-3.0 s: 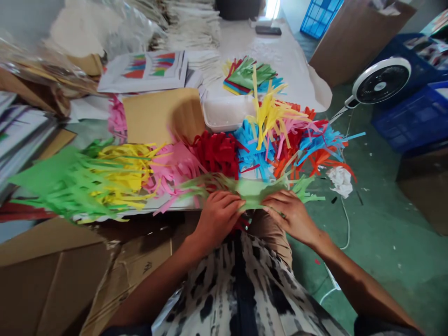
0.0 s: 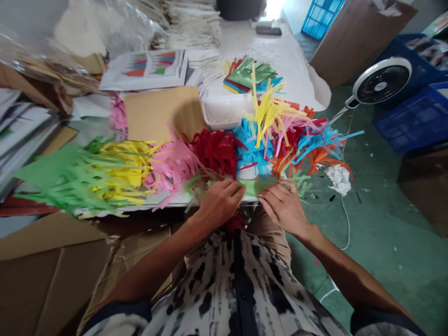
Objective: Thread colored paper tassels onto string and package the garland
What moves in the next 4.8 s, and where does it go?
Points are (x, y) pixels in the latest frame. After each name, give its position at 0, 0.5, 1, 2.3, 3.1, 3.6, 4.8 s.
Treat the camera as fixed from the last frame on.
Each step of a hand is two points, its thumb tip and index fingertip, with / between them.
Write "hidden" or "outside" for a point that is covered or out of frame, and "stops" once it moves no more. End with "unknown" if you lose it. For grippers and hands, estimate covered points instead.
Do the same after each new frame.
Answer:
left hand: (242, 197)/(247, 191) (239, 200)/(239, 200) (237, 196)/(234, 199) (242, 201)/(250, 198) (242, 201)/(247, 197) (248, 195)/(247, 192) (237, 198)/(246, 197)
right hand: (258, 200)/(256, 197) (261, 202)/(258, 196) (259, 197)/(262, 199) (278, 204)/(265, 199) (264, 196)/(259, 195) (260, 195)/(258, 193) (266, 197)/(255, 193)

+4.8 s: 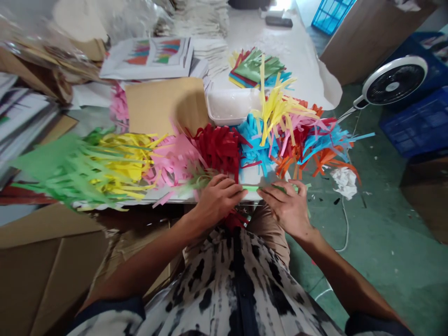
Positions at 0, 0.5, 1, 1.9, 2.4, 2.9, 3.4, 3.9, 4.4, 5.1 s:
green fringed paper tassel: (252, 189) (257, 188) (255, 186) (249, 185) (256, 183) (255, 187) (247, 201) (236, 202) (227, 207) (203, 189)
left hand: (239, 197)/(248, 196) (242, 192)/(245, 190) (248, 187)/(245, 187) (238, 182)/(240, 182) (243, 187)/(243, 190) (248, 190)/(249, 190) (247, 212)/(247, 216) (245, 199)/(241, 201) (237, 189)/(232, 195) (170, 150)/(167, 156)
right hand: (269, 198)/(258, 192) (273, 195)/(268, 193) (265, 188)/(265, 188) (266, 186)/(259, 185) (269, 194)/(264, 188) (265, 188)/(257, 187) (260, 192)/(250, 189) (243, 181)/(246, 192) (236, 178)/(229, 176) (219, 212)/(224, 217)

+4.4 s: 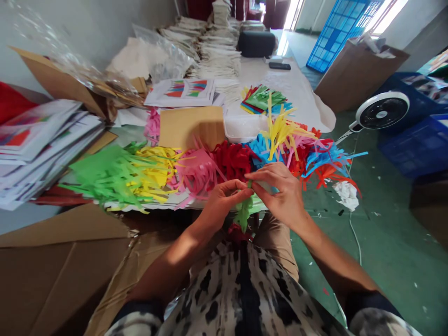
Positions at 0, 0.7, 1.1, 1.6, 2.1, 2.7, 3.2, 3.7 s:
green fringed paper tassel: (245, 205) (226, 189) (234, 190) (227, 189) (218, 188) (224, 200) (227, 209) (234, 207)
left hand: (254, 190)/(248, 197) (210, 156)/(204, 161) (243, 176)/(236, 182) (231, 176)/(229, 182) (224, 175)/(223, 170) (235, 187)/(231, 190) (248, 200)/(246, 204) (253, 201)/(251, 197)
right hand: (253, 181)/(247, 180) (236, 212)/(240, 219) (246, 168)/(244, 163) (238, 135)/(237, 139) (241, 130)/(239, 131) (242, 179)/(235, 181) (251, 198)/(246, 199) (260, 194)/(255, 197)

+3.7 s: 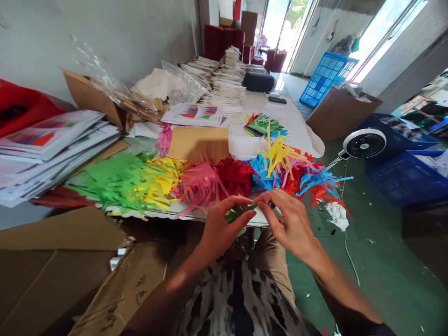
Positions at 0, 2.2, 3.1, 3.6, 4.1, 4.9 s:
green fringed paper tassel: (238, 215) hidden (272, 147) stops
green fringed tissue paper sheet: (114, 179) (132, 181) (73, 125) (152, 126) (255, 243) (263, 214)
left hand: (254, 211)/(252, 207) (84, 172)/(86, 181) outside (156, 109)/(153, 112) (272, 215)/(257, 217) (260, 226)/(268, 217)

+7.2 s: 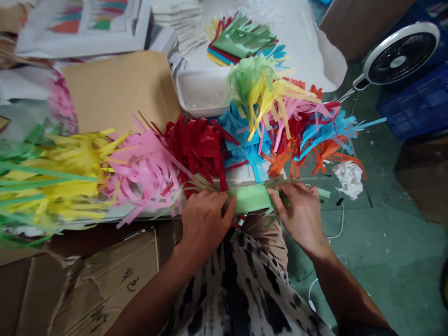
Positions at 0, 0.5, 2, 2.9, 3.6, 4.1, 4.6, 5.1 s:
green fringed tissue paper sheet: (251, 198) (250, 197) (237, 203) (249, 200) (247, 202) (252, 204) (256, 200) (248, 196)
left hand: (233, 198)/(227, 208) (232, 195)/(225, 206) (175, 212)/(188, 215) (232, 197)/(227, 199) (237, 201)/(242, 193) (223, 210)/(234, 206) (242, 206)/(254, 201) (233, 197)/(231, 197)
right hand: (269, 191)/(274, 194) (267, 189)/(274, 193) (263, 217)/(252, 205) (269, 202)/(272, 205) (263, 216)/(250, 210) (282, 218)/(271, 208) (265, 212)/(261, 201) (269, 203)/(267, 204)

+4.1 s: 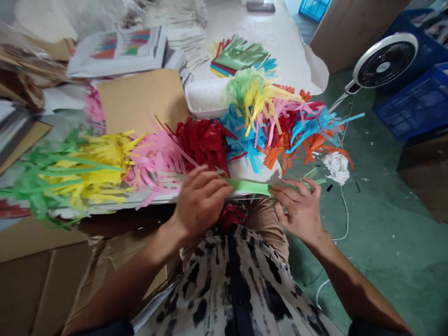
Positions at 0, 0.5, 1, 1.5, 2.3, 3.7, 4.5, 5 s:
left hand: (224, 191)/(233, 188) (241, 190)/(251, 186) (233, 183)/(231, 184) (231, 183)/(225, 185) (217, 187)/(229, 185) (235, 178)/(229, 178) (228, 188)/(234, 187) (231, 199)/(234, 194)
right hand: (276, 200)/(266, 192) (261, 195)/(257, 186) (264, 187)/(263, 189) (265, 186)/(269, 191) (282, 196)/(272, 190) (263, 184)/(265, 187) (269, 195)/(260, 186) (256, 200)/(255, 187)

